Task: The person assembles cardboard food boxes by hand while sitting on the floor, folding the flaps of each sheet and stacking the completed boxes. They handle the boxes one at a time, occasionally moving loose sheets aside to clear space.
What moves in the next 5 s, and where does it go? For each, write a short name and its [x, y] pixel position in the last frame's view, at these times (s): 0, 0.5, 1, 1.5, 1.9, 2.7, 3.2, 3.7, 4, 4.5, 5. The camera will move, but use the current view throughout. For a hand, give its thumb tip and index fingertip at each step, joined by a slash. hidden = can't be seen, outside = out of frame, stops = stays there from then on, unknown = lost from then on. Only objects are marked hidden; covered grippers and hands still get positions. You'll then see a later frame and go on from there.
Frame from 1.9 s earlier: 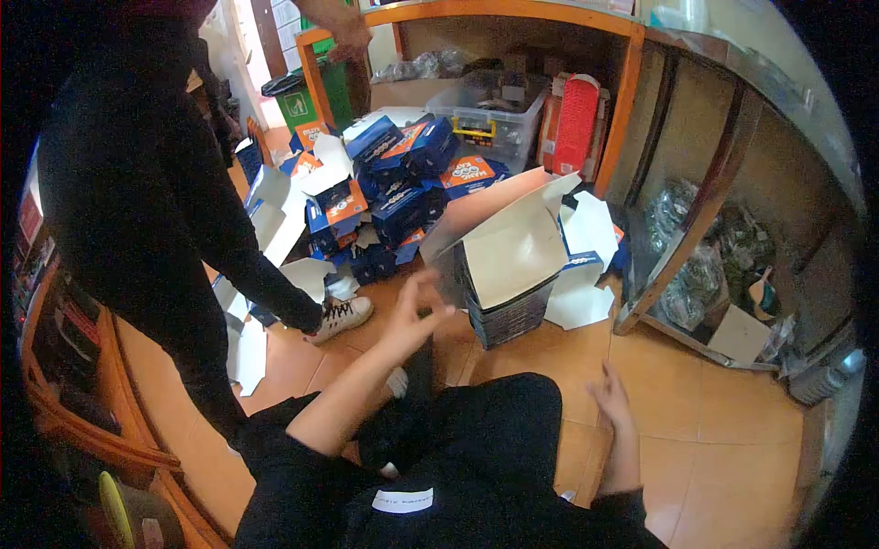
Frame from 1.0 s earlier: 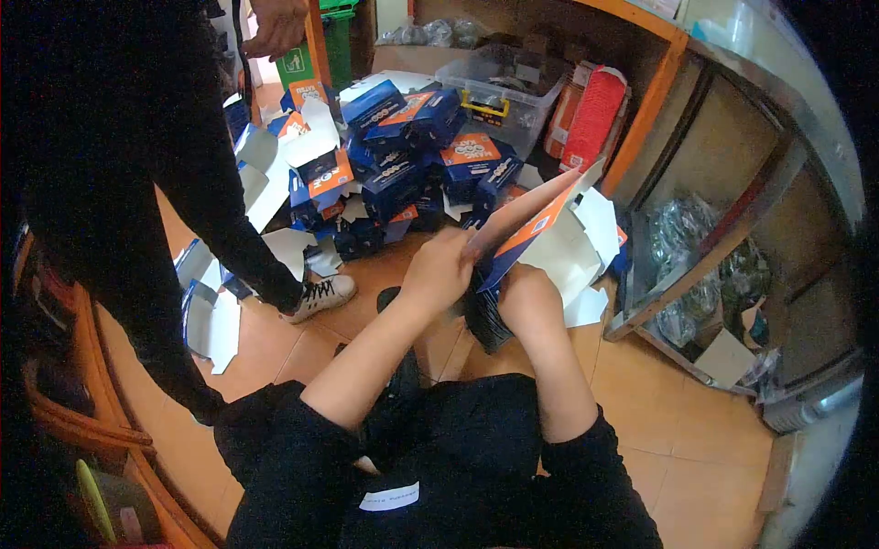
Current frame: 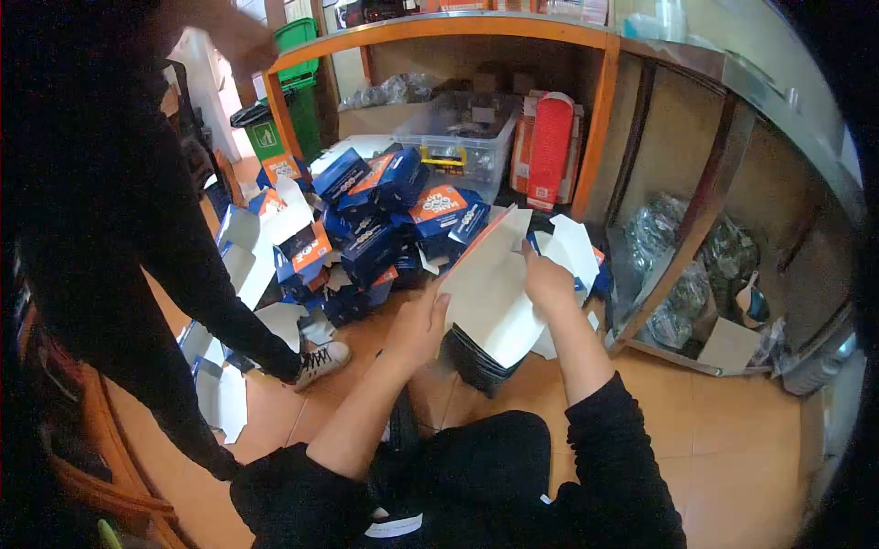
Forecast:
stack of nested cardboard food boxes: [492, 313] [495, 316] [522, 337] [609, 360] [645, 367] [645, 367] [654, 362] [658, 352] [657, 350] [654, 353] [664, 352]
left hand: [448, 298]/[443, 275] [445, 301]/[438, 279] [471, 363]/[457, 352] [567, 377]/[557, 360] [538, 397]/[546, 388] [557, 392]/[567, 380] [613, 371]/[619, 356] [615, 367]/[619, 347] [616, 369]/[621, 342] [620, 385]/[633, 357] [612, 392]/[618, 365]
right hand: [531, 268]/[529, 244] [551, 280]/[532, 254] [571, 353]/[583, 324] [649, 391]/[663, 368] [701, 402]/[714, 394] [657, 314]/[651, 309] [653, 323]/[642, 327] [663, 301]/[656, 304] [662, 300]/[655, 304] [661, 309]/[655, 311] [633, 360]/[635, 358]

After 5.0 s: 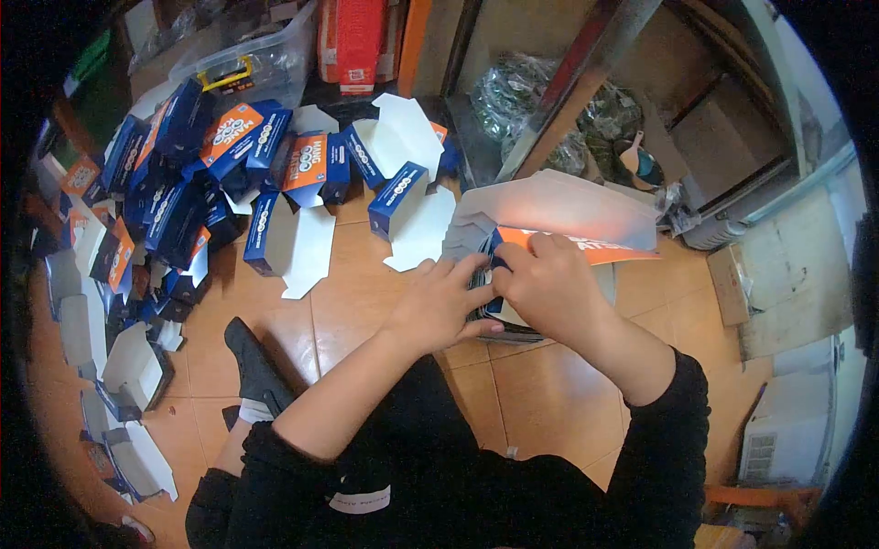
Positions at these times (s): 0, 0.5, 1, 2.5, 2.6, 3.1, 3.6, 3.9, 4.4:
stack of nested cardboard food boxes: [556, 261] [548, 265] [566, 271] [547, 275] [545, 284] [546, 285] [551, 291] [566, 279] [575, 292]
left hand: [494, 327]/[492, 286] [487, 330]/[484, 290] [480, 319]/[477, 284] [498, 335]/[491, 279] [497, 337]/[494, 280] [510, 338]/[497, 283] [495, 326]/[488, 310] [507, 316]/[509, 262] [532, 304]/[541, 259]
right hand: [514, 283]/[516, 279] [503, 264]/[508, 261] [515, 268]/[518, 262] [517, 276]/[518, 274] [530, 257]/[525, 260] [525, 255]/[524, 257] [540, 276]/[535, 272] [520, 314]/[512, 299] [636, 280]/[640, 261]

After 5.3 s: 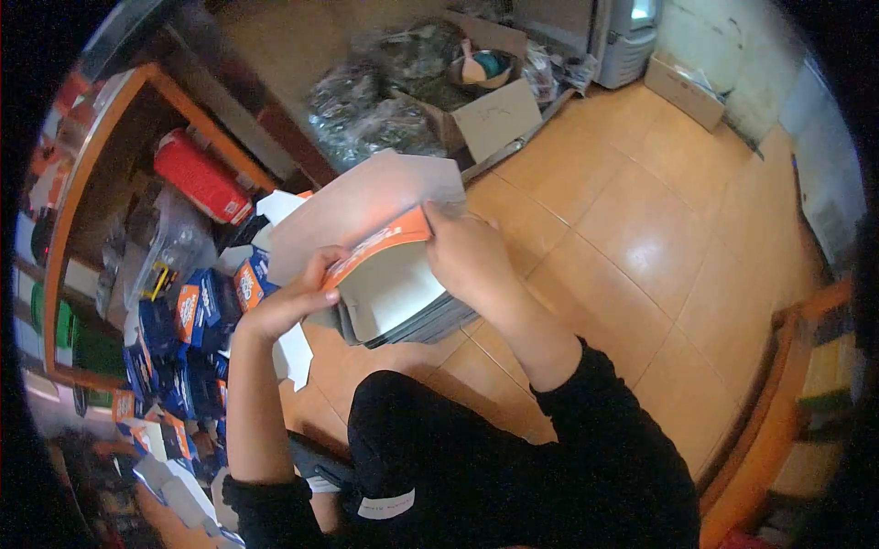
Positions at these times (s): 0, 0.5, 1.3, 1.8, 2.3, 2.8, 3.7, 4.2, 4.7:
stack of nested cardboard food boxes: [391, 268] [380, 279] [366, 297] [347, 307] [338, 289] [341, 286] [341, 298] [355, 305] [378, 291]
left hand: [342, 293]/[346, 254] [367, 299]/[373, 237] [306, 296]/[304, 272] [329, 330]/[324, 322] [324, 310]/[313, 292] [338, 313]/[326, 305] [346, 322]/[334, 302] [347, 334]/[294, 296] [369, 338]/[355, 287]
right hand: [435, 233]/[434, 206] [431, 249]/[422, 218] [425, 282]/[404, 253] [293, 273]/[285, 281] [286, 237]/[283, 246] [297, 239]/[291, 249] [337, 300]/[298, 290] [395, 283]/[354, 264] [414, 322]/[379, 284]

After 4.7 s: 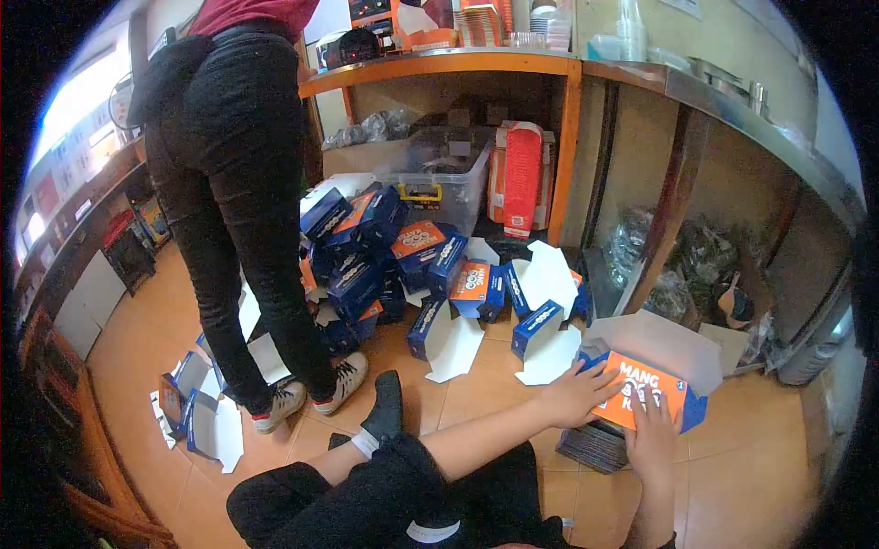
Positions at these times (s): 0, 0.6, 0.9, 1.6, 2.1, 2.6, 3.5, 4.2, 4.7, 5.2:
stack of nested cardboard food boxes: [632, 398] [624, 393] [622, 389] [622, 385] [635, 383] [629, 386] [646, 384] [654, 399] [658, 400] [654, 384]
left hand: [592, 417]/[622, 382] [583, 368]/[577, 342] [590, 387]/[594, 368] [590, 391]/[595, 364] [588, 393]/[599, 359] [595, 387]/[603, 349] [619, 413]/[631, 367] [627, 404]/[651, 365] [632, 408]/[651, 361] [626, 415]/[655, 368]
right hand: [629, 433]/[638, 395] [630, 343]/[615, 341] [629, 330]/[621, 332] [614, 360]/[611, 360] [601, 394]/[601, 392] [618, 356]/[616, 360] [676, 438]/[706, 400] [683, 399]/[680, 399] [686, 390]/[682, 391] [673, 408]/[690, 384]

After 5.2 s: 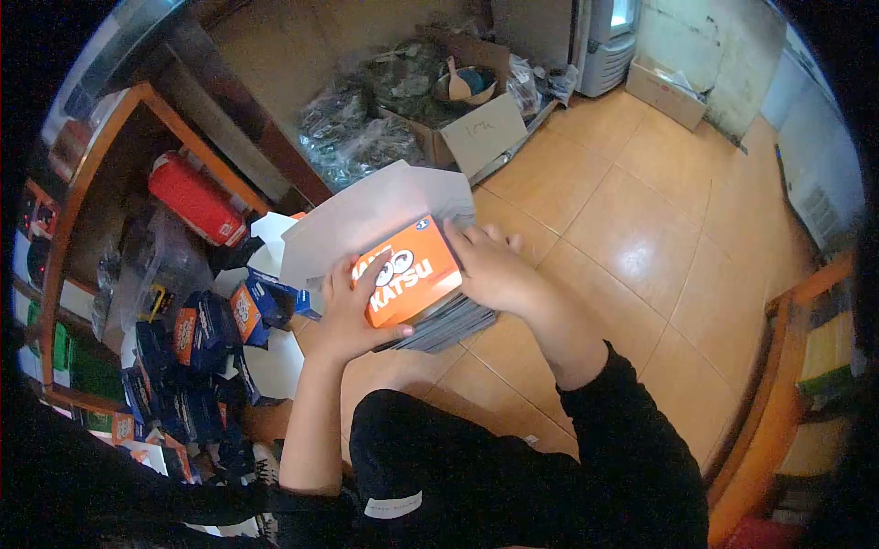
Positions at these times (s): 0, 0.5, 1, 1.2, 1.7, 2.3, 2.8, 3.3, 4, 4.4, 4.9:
stack of nested cardboard food boxes: [405, 272] [400, 269] [402, 266] [405, 267] [404, 266] [411, 251] [419, 237] [395, 256] [395, 255] stops
left hand: [409, 329]/[388, 259] [398, 316]/[384, 260] [390, 315]/[380, 260] [391, 315]/[382, 261] [387, 331]/[375, 292] [392, 326]/[377, 293] [386, 322]/[374, 293] [379, 325]/[370, 294] [373, 320]/[370, 290] [348, 459]/[348, 437] outside
right hand: [456, 268]/[452, 225] [433, 300]/[429, 243] [438, 281]/[413, 248] [441, 278]/[414, 251] [443, 287]/[427, 247] [451, 289]/[465, 230] [442, 306]/[467, 273] [432, 262]/[430, 240] [444, 270]/[435, 248] [424, 284]/[435, 243] [366, 360]/[381, 310]

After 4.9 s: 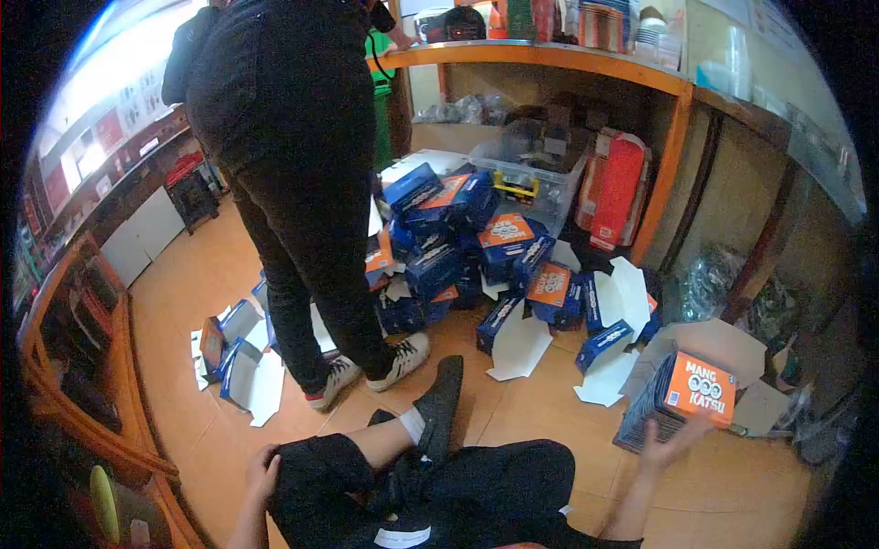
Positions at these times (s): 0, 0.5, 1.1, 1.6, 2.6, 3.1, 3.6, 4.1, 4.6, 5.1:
open blue cardboard food box: [512, 335] [512, 335] [512, 335] [512, 335] [512, 335] [511, 344] [437, 412] [435, 411] [423, 434] [410, 433]
open blue cardboard food box: [607, 360] [607, 360] [607, 360] [607, 360] [607, 360] [607, 360] [607, 360] [607, 360] [597, 362] [458, 393]
left hand: [276, 460]/[274, 449] [268, 462]/[271, 454] [355, 533]/[372, 543] [337, 475]/[343, 468] [419, 452]/[425, 413] [417, 433]/[431, 415] [427, 403]/[414, 359] [415, 442]/[402, 411] [390, 463]/[394, 431] [394, 468]/[391, 422]
right hand: [649, 420]/[694, 410] [573, 469]/[572, 458] [523, 443]/[549, 401] [574, 460]/[589, 425] [486, 376]/[498, 351] [490, 343]/[497, 334] [497, 443]/[495, 437] [500, 407]/[487, 393] [574, 352]/[579, 352] [455, 455]/[457, 442]

